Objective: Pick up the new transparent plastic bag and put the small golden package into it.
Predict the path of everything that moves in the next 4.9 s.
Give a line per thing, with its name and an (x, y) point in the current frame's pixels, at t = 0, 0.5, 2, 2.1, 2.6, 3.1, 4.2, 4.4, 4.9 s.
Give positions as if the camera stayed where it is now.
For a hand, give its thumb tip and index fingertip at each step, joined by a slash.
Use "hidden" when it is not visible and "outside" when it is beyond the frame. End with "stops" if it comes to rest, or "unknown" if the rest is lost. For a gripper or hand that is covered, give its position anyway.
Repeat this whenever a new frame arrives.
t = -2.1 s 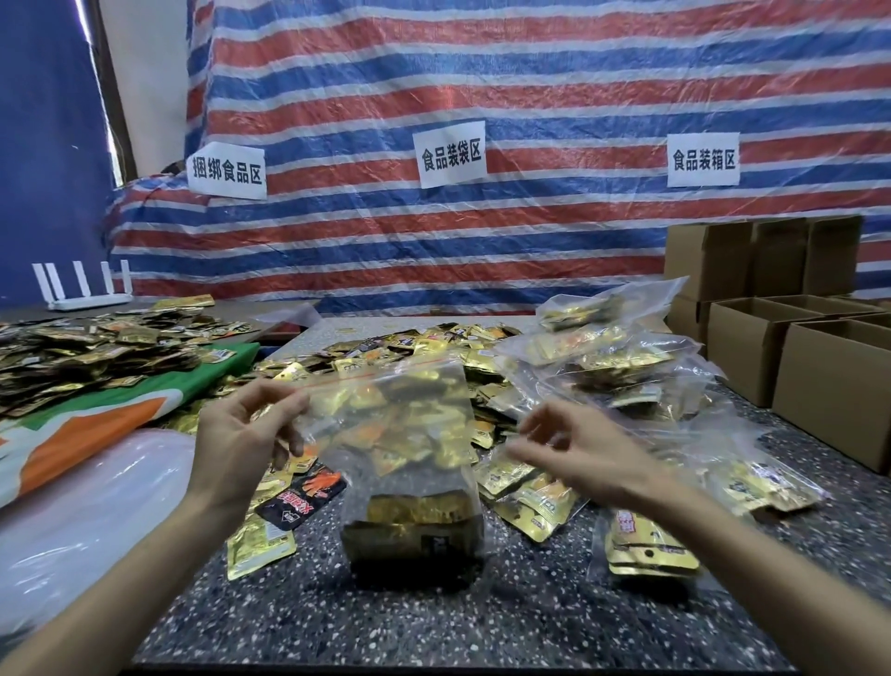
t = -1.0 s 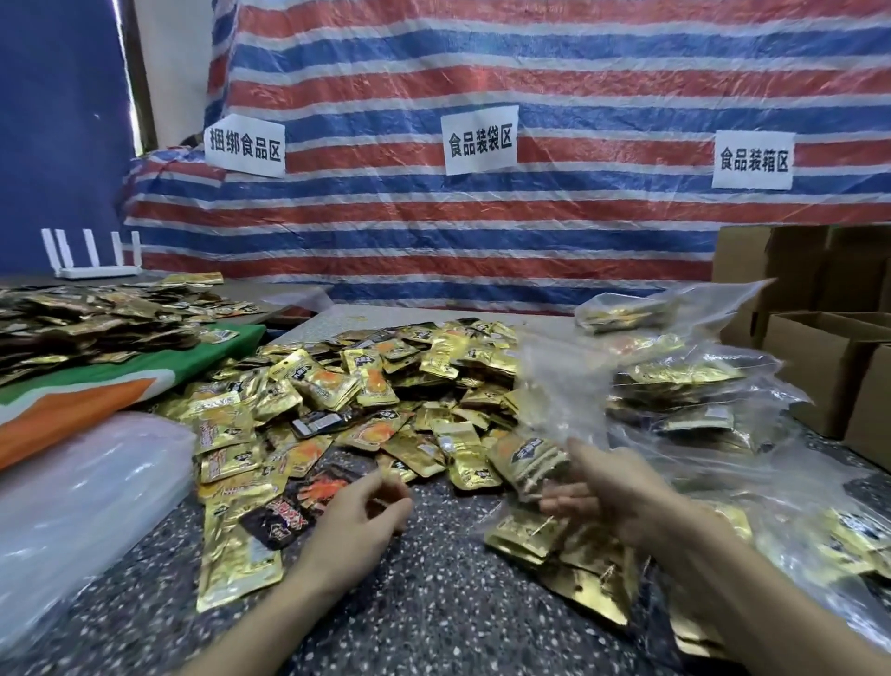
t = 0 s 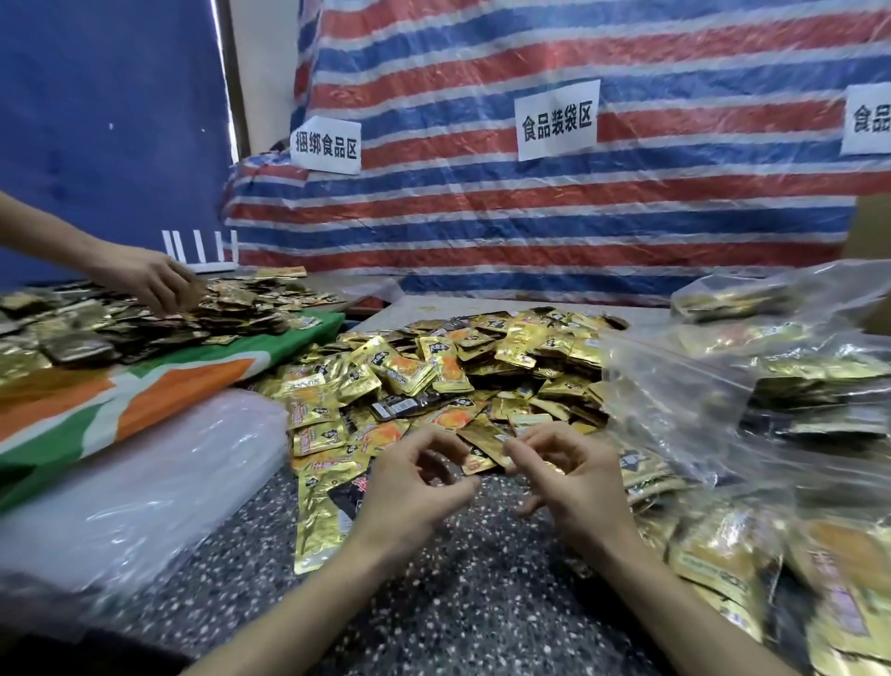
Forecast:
clear zip bag with red seal: hidden hidden (490, 487) (481, 474) (459, 491) (465, 478) (503, 456) (489, 456) (475, 465)
bundle of gold snack packets: hidden hidden hidden hidden hidden hidden (407, 371) (418, 339) (485, 373)
left hand: (477, 480)/(472, 467) (230, 460)/(188, 484) (484, 463)/(481, 477) (458, 448)/(447, 462) (431, 438)/(425, 442) (459, 440)/(456, 448) (381, 344)/(382, 353) (393, 302)/(396, 307) (501, 295)/(506, 304)
right hand: (505, 452)/(515, 463) (493, 457)/(500, 461) (498, 452)/(508, 486) (524, 433)/(529, 469) (519, 498)/(478, 507) (511, 476)/(504, 477) (529, 457)/(517, 453) (518, 456)/(509, 455) (502, 463)/(490, 457)

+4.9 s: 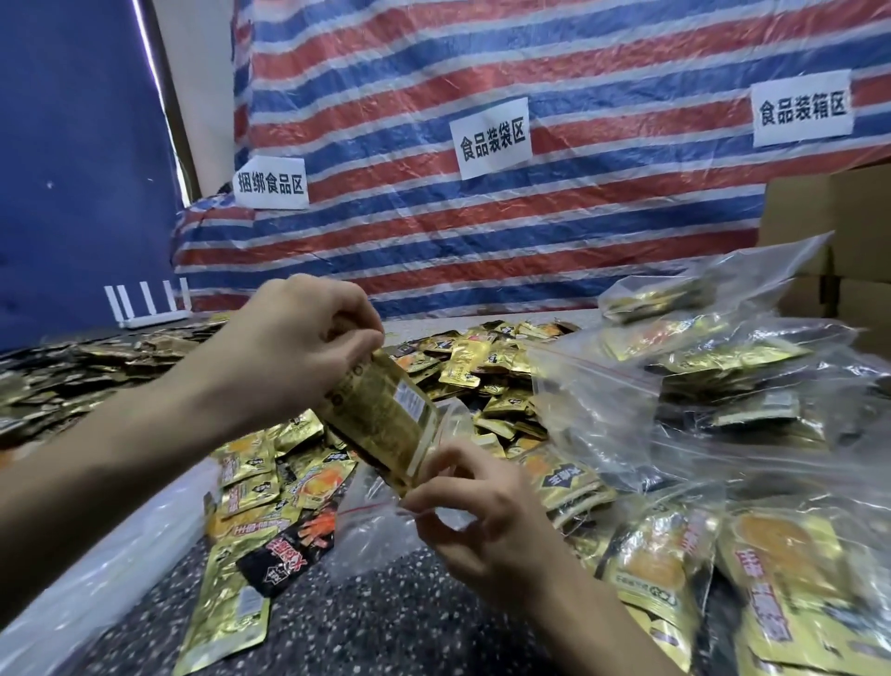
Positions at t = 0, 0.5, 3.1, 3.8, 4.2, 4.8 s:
clear zip bag with red seal: (383, 509) (391, 501) (428, 460) hidden hidden (441, 481)
bundle of gold snack packets: (376, 411) (400, 429) (453, 514) hidden hidden (469, 523)
left hand: (384, 328)/(391, 336) (441, 351)/(441, 358) (421, 317)/(440, 318) unknown
right hand: (411, 503)/(400, 497) (423, 490)/(411, 484) (472, 416)/(471, 407) unknown

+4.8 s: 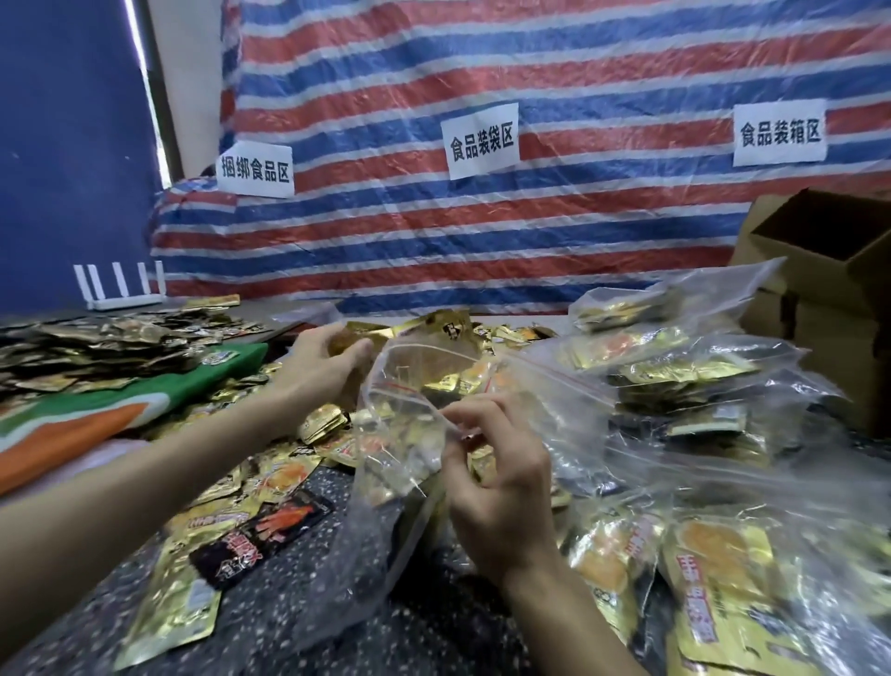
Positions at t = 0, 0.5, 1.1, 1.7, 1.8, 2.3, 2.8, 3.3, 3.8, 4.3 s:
clear zip bag with red seal: (397, 481) (386, 497) (375, 523) (357, 520) (365, 524) (369, 510) (315, 481) (326, 504) (345, 486) (333, 493)
bundle of gold snack packets: (422, 523) (415, 536) (409, 549) (411, 534) (412, 533) (409, 542) (350, 559) (373, 600) (385, 573) (379, 594)
bundle of gold and orange snack packets: (397, 339) (303, 225) (363, 329) (348, 462) (357, 482) (354, 510) (298, 512) (311, 544) (323, 510) (314, 523)
left hand: (374, 340)/(379, 343) (258, 151)/(252, 145) (415, 275)/(409, 267) (423, 407)/(401, 382) (440, 430)/(392, 400) (333, 452)/(313, 435) (241, 358)/(258, 359) (226, 373)/(239, 368) (251, 362)/(257, 367) (264, 366)/(261, 367)
right hand: (451, 430)/(441, 417) (429, 438)/(426, 435) (419, 444)/(426, 433) (413, 439)/(415, 427) (421, 437)/(423, 424) (416, 435)/(418, 430) (412, 416)/(422, 413) (439, 401)/(419, 393) (463, 364)/(453, 342) (340, 359)/(358, 329)

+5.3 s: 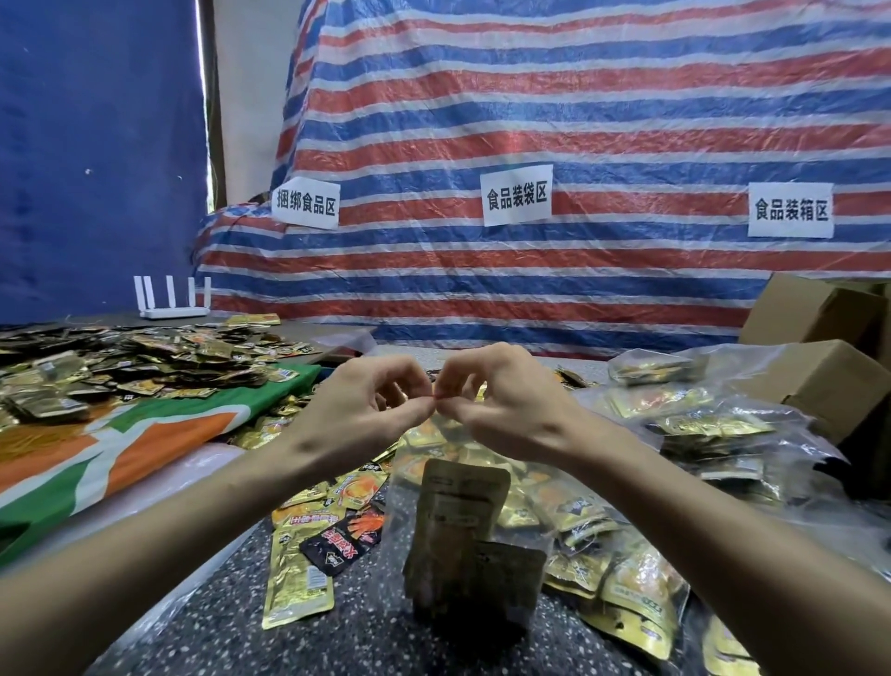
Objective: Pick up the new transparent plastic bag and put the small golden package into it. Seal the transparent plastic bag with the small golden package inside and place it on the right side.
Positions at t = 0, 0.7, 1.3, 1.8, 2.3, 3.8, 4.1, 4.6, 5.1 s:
clear zip bag with red seal: (466, 516) (472, 510) (469, 511) (475, 518) (470, 521) (652, 370) (583, 426) stops
bundle of gold and orange snack packets: (452, 527) (458, 529) (457, 532) (459, 542) (454, 543) (623, 381) hidden hidden hidden
left hand: (434, 401)/(434, 406) (435, 399)/(425, 406) (418, 398)/(413, 405) (420, 403)/(415, 410) (404, 403)/(401, 418) (502, 489)/(509, 483) (491, 479)/(493, 477) (401, 479)/(400, 459) (188, 524)/(191, 528)
right hand: (435, 400)/(433, 408) (489, 417)/(495, 425) (552, 436)/(555, 442) (583, 448)/(591, 457) (528, 610)/(528, 489) (654, 374)/(647, 389) (529, 387)/(540, 428) (491, 496)/(491, 480) (496, 494)/(499, 480)

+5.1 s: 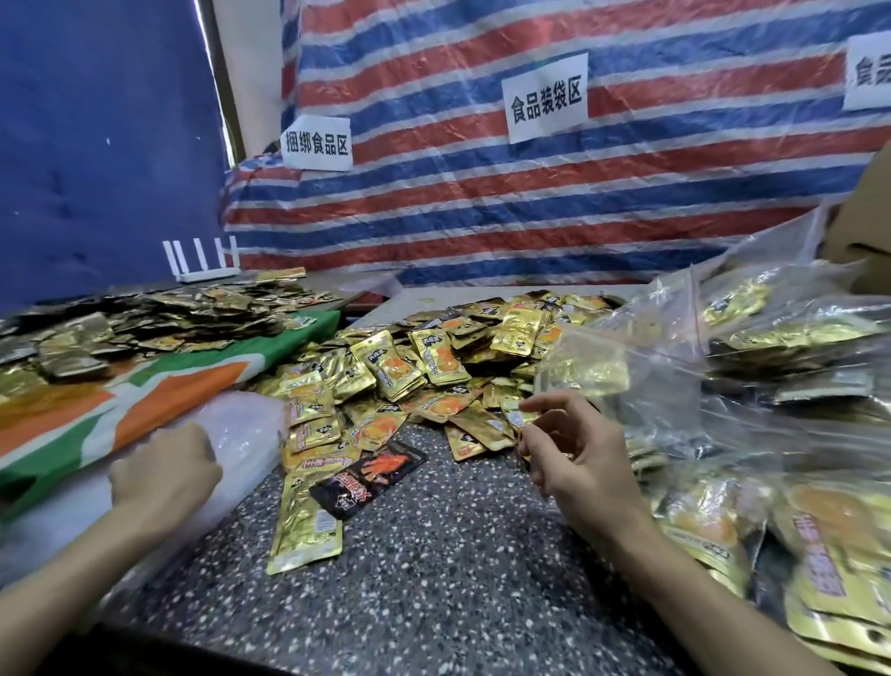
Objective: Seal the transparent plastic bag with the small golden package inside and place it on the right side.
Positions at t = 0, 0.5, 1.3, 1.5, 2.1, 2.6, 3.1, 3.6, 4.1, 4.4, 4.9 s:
clear zip bag with red seal: hidden (284, 398) (524, 453) (528, 467) (509, 461) (506, 510) (470, 470) (489, 450) (497, 460) (486, 475) (464, 483)
bundle of gold snack packets: (388, 365) (388, 365) (388, 365) (388, 365) (388, 365) (388, 365) (388, 365) (388, 365) (398, 345) (384, 329) (461, 371)
left hand: (199, 470)/(202, 474) (316, 363)/(310, 373) (538, 503)/(541, 491) (550, 512)/(559, 505) (482, 437)/(477, 464) (510, 472)/(495, 491) (442, 386)/(426, 402) (432, 392)/(418, 347) (393, 340)/(385, 331) (365, 325)/(354, 306) (433, 336)/(429, 305)
right hand: (518, 427)/(519, 410) (525, 425)/(525, 410) (515, 441)/(527, 469) (507, 429)/(534, 479) (553, 440)/(560, 465) (534, 489)/(488, 473) (546, 436)/(539, 442) (537, 462)/(524, 461) (534, 455)/(522, 454) (538, 452)/(523, 440) (519, 457)/(499, 445)

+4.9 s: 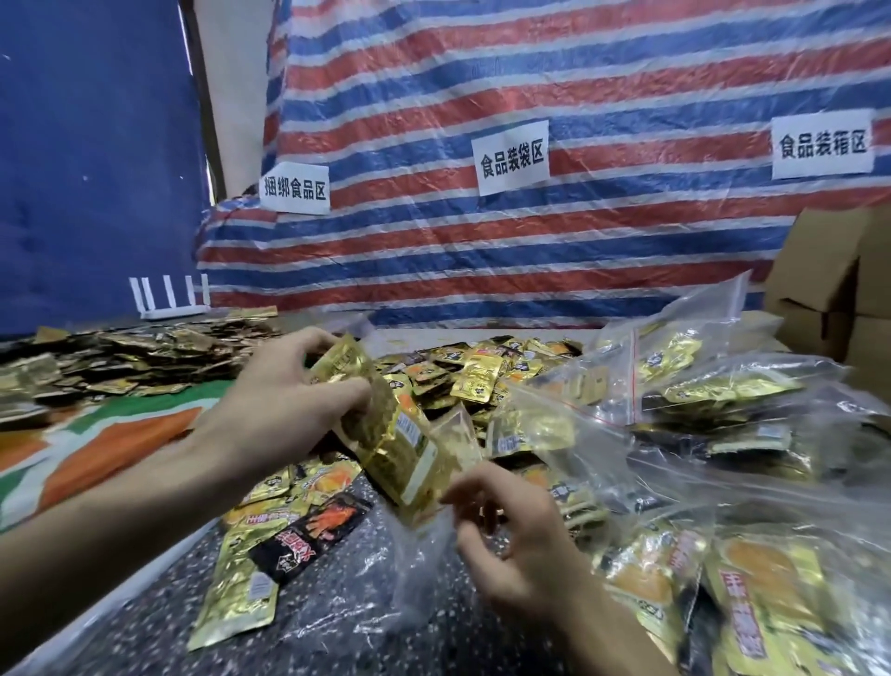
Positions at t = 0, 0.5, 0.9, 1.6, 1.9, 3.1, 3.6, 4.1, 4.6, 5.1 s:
clear zip bag with red seal: (397, 544) (433, 534) (427, 534) (419, 499) (409, 500) (449, 453) (434, 440) (431, 429) (427, 426) (433, 432)
bundle of gold snack packets: (387, 432) (426, 457) (422, 511) (396, 552) (378, 541) (439, 498) (444, 460) (440, 430) (429, 431) (436, 440)
gold packets with black diamond logo: hidden hidden hidden hidden hidden hidden hidden (367, 364) (411, 287) (422, 296)
left hand: (370, 393)/(367, 363) (436, 438)/(440, 405) (425, 454)/(439, 417) (368, 444)/(370, 452) (338, 489)/(334, 479) (394, 369)/(400, 363) (407, 410)/(392, 421) (345, 351)/(349, 349) (366, 230)/(373, 228) (390, 237)/(397, 241)
right hand: (454, 515)/(435, 502) (457, 483)/(451, 469) (511, 463)/(517, 390) (493, 453)/(488, 442) (500, 433)/(490, 434) (509, 379)/(492, 366) (482, 355)/(468, 360) (488, 357)/(472, 358) (491, 357)/(472, 360) (496, 359)/(484, 366)

